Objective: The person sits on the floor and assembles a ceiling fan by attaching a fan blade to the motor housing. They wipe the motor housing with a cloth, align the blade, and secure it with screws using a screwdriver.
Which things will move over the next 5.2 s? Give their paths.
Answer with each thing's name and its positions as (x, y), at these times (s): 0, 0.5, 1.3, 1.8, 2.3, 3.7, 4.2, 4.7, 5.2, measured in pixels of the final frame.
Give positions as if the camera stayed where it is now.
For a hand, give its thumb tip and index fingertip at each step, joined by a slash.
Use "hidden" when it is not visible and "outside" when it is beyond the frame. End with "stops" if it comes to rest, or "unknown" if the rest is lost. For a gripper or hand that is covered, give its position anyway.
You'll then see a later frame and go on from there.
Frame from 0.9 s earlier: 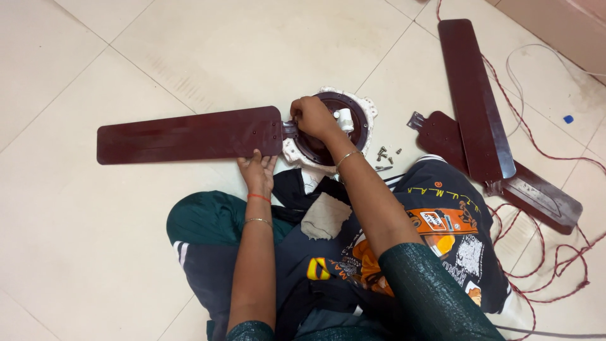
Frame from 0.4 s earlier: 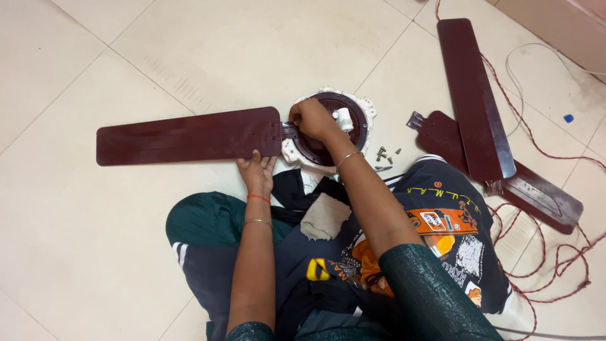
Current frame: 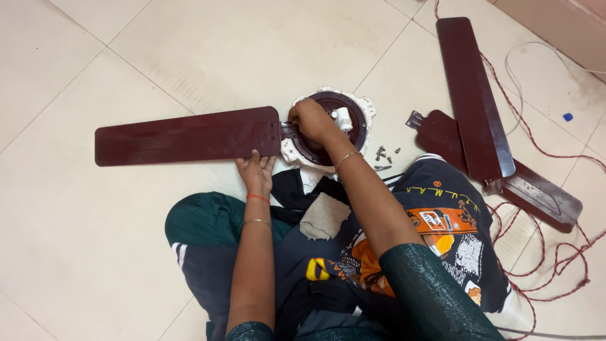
black-handled screwdriver: (378, 169) (378, 169) (378, 169) (378, 169) (378, 169) (308, 93) (301, 95) stops
left hand: (257, 150)/(246, 143) (257, 149)/(246, 143) (257, 149)/(247, 144) (257, 149)/(247, 144) (257, 150)/(247, 143) (255, 149)/(258, 154) (257, 150)/(261, 154) (256, 150)/(260, 150) (257, 150)/(260, 149)
right hand: (298, 121)/(291, 120) (292, 123)/(296, 121) (295, 120)/(294, 119) (293, 124)/(292, 119) (292, 115)/(283, 102) (307, 93)/(313, 62) (303, 92)/(309, 68) (298, 97)/(301, 69) (298, 102)/(298, 73)

